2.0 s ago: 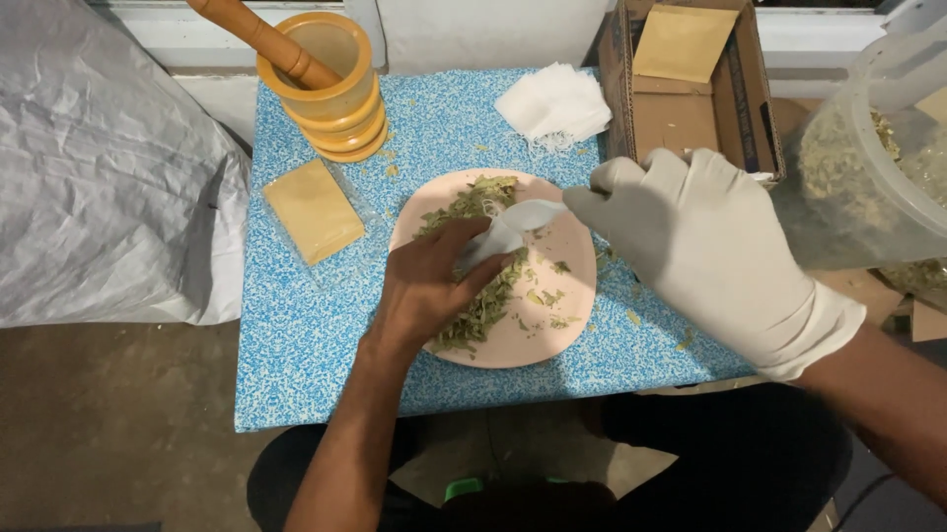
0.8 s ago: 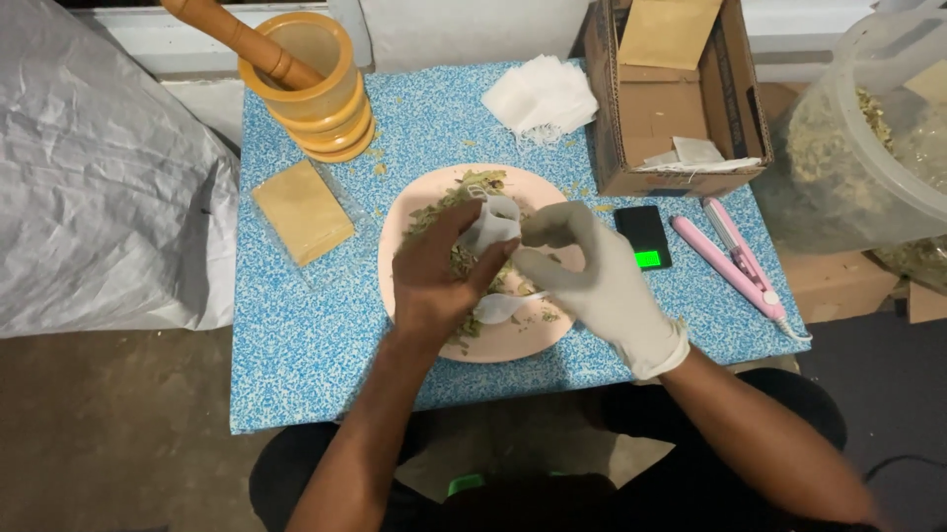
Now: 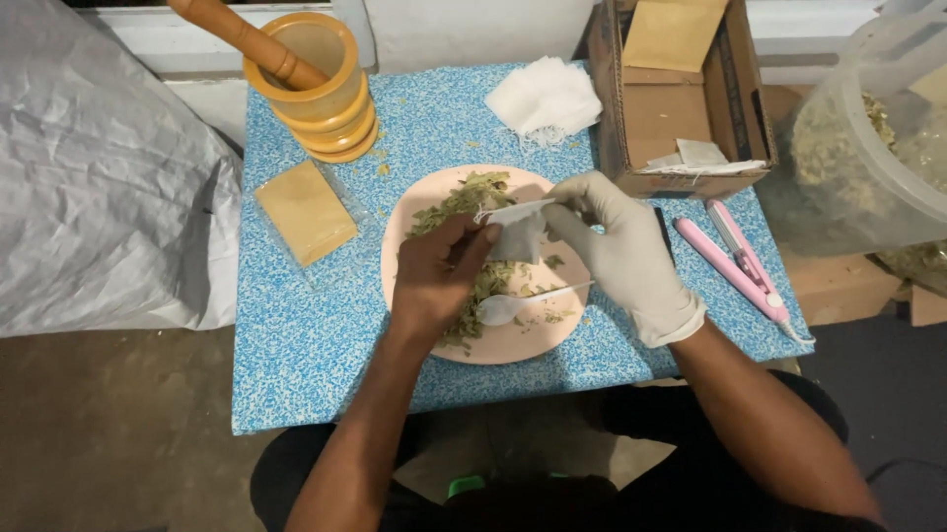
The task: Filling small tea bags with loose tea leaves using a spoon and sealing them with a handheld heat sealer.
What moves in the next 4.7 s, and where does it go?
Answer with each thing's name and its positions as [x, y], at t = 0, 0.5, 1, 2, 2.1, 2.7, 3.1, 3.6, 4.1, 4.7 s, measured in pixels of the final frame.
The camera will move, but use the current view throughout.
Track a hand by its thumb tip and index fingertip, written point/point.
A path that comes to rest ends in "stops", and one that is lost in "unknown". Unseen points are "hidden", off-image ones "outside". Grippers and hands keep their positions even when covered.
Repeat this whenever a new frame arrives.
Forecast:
small white tea bag: [516, 232] [512, 225] [513, 214] [644, 222] [644, 222] [644, 222] [644, 222] [634, 221] [644, 213] [555, 252]
left hand: [492, 232]/[491, 233] [495, 229]/[487, 226] [493, 225]/[492, 220] [417, 200]/[421, 171] [415, 197]/[418, 171] [405, 196]/[404, 173] [409, 200]/[405, 176] [408, 198]/[417, 182] [431, 211]/[445, 188] [539, 251]/[535, 236]
right hand: [550, 209]/[543, 198] [534, 228]/[528, 219] [519, 242]/[523, 227] [685, 210]/[677, 188] [711, 195]/[695, 187] [738, 184]/[729, 172] [691, 211]/[681, 193] [652, 234]/[657, 216] [659, 223]/[658, 212] [564, 258]/[548, 244]

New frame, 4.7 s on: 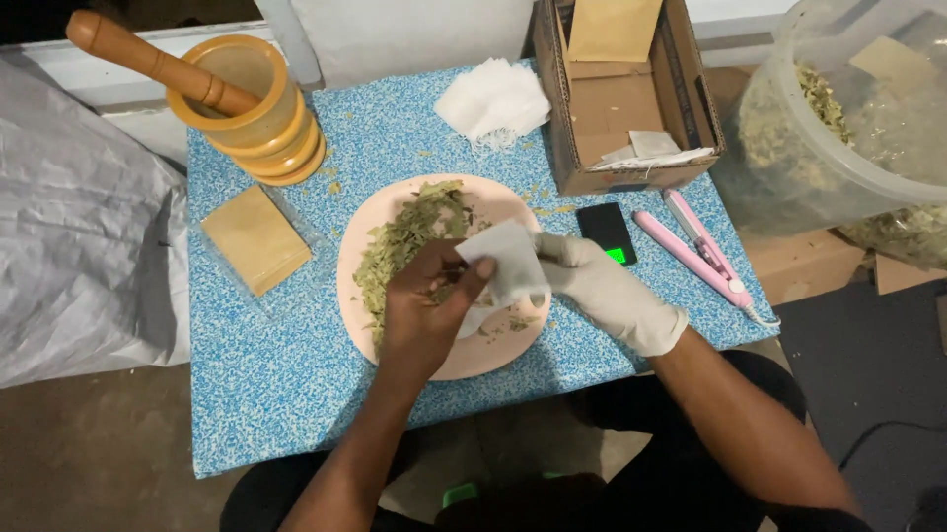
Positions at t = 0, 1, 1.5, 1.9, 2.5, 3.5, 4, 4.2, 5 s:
small white tea bag: [506, 262] [481, 269] [446, 245] [433, 237] [440, 239] [456, 250] [460, 250] [459, 251] [449, 224]
pink handheld heat sealer: [695, 254] [695, 254] [695, 254] [687, 246] [654, 224] [481, 217] [476, 219] stops
left hand: [487, 263]/[484, 247] [494, 273]/[478, 238] [438, 242]/[442, 235] [428, 237]/[417, 202] [431, 238]/[418, 194] [446, 238]/[432, 191] [453, 237]/[433, 195] [453, 239]/[434, 198] [441, 248]/[432, 203]
right hand: [517, 266]/[501, 253] [515, 252]/[510, 245] [651, 233]/[692, 217] [671, 261]/[710, 249] [662, 252]/[646, 202] [502, 241]/[483, 212] stops

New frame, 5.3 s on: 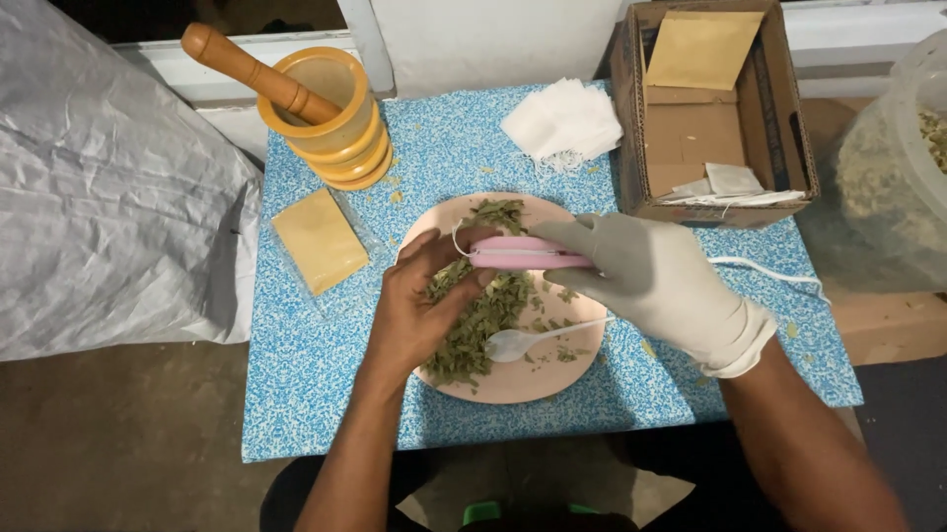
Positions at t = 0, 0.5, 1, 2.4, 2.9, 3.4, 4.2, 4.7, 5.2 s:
small white tea bag: [509, 253] [512, 262] [514, 271] [505, 288] [511, 268] [514, 269] [516, 268] [514, 256] [511, 225]
pink handheld heat sealer: [536, 256] [532, 250] [531, 249] [537, 268] [537, 250] [535, 248] [533, 245] [537, 238] [542, 202]
left hand: [492, 275]/[488, 232] [503, 277]/[488, 220] [501, 262]/[505, 244] [477, 260]/[486, 255] [494, 272]/[493, 238] [499, 261]/[500, 241] [507, 255]/[507, 243] [502, 250]/[505, 237] [501, 208]/[516, 205]
right hand: [550, 273]/[540, 233] [545, 262]/[541, 231] [547, 258]/[539, 230] [554, 288]/[542, 253] [553, 270]/[546, 227] [549, 260]/[539, 225] [543, 260]/[537, 222] [548, 260]/[538, 219] [552, 229]/[534, 197]

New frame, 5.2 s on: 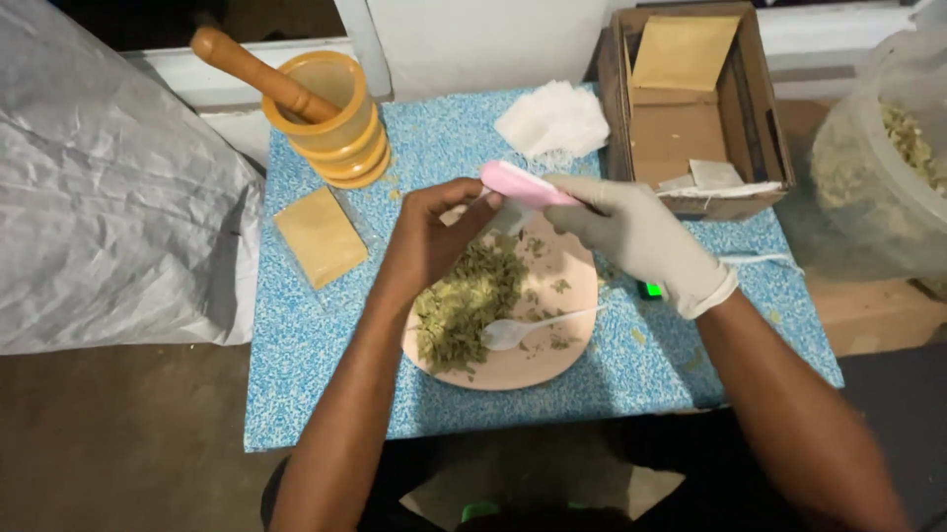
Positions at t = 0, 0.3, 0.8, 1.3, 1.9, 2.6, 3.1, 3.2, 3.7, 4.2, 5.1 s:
pink handheld heat sealer: [537, 192] [535, 197] [533, 208] [531, 207] [531, 209] [531, 208] [529, 203] [527, 202] [519, 198] stops
left hand: [499, 198]/[514, 195] [498, 205]/[512, 204] [503, 214]/[510, 213] [501, 219]/[503, 218] [499, 219]/[503, 221] [501, 219]/[507, 212] [499, 211]/[506, 206] [498, 211]/[504, 208] [491, 210]/[496, 210] stops
right hand: [547, 218]/[531, 189] [552, 219]/[535, 198] [542, 225]/[538, 200] [538, 227]/[533, 192] [536, 231]/[530, 193] [536, 231]/[530, 191] [533, 224]/[527, 185] [528, 224]/[523, 185] stops

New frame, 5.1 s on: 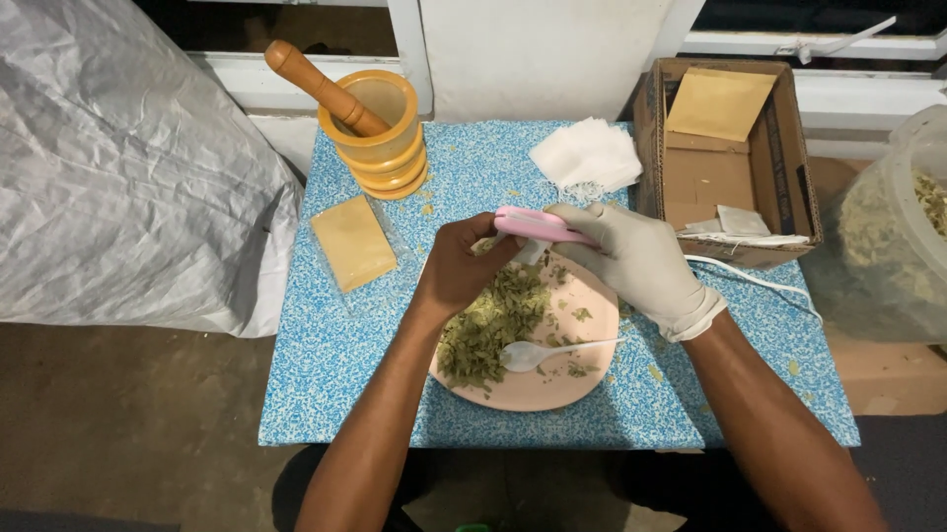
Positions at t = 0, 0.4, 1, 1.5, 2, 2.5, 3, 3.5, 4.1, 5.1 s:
small white tea bag: [530, 248] [531, 249] [533, 250] [534, 249] [535, 252] [536, 252] [520, 227] [516, 226] [511, 226] [526, 234]
pink handheld heat sealer: [549, 228] [551, 228] [554, 231] [555, 232] [554, 234] [556, 233] [566, 241] [685, 269] [759, 310] [767, 333]
left hand: [522, 233]/[529, 229] [523, 234]/[529, 232] [525, 238]/[533, 234] [528, 238]/[535, 236] [531, 240]/[537, 238] [529, 240]/[537, 240] [515, 234]/[521, 231] [511, 229]/[512, 232] [508, 228]/[510, 231] [521, 240]/[527, 239]
right hand: [557, 244]/[549, 210] [557, 250]/[545, 214] [561, 245]/[554, 216] [563, 245]/[556, 218] [562, 247]/[558, 220] [563, 248]/[557, 221] [571, 261]/[565, 221] [685, 294]/[683, 246] [752, 330]/[772, 304] [723, 282]/[721, 249]

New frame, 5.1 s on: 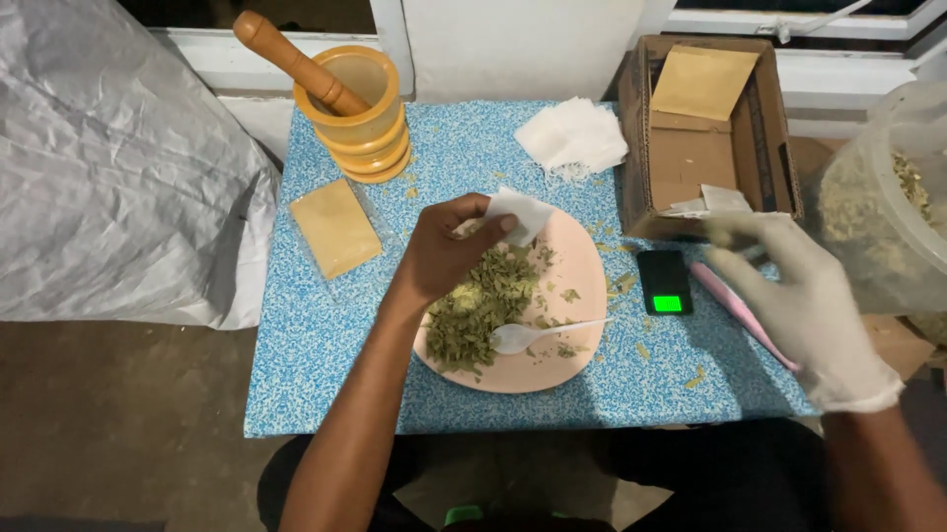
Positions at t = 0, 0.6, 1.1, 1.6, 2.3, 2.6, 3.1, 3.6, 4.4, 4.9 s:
small white tea bag: [518, 216] [517, 225] [532, 234] [696, 139] [681, 196] [676, 215] [669, 202] [670, 209] hidden hidden
left hand: [512, 222]/[519, 221] [518, 233]/[526, 223] [515, 235]/[521, 220] [498, 218]/[508, 206] [499, 215]/[509, 211] [498, 216]/[509, 210] [492, 215]/[511, 203] [492, 215]/[512, 204] [457, 202]/[466, 198] [425, 237]/[417, 223]
right hand: [712, 261]/[711, 228] [515, 229]/[500, 196] [533, 232]/[527, 219] [717, 132]/[704, 142] [670, 212]/[671, 200] [684, 229]/[677, 220] [678, 200]/[669, 204] [658, 248]/[661, 223] [667, 213]/[669, 165] [601, 186]/[596, 185]

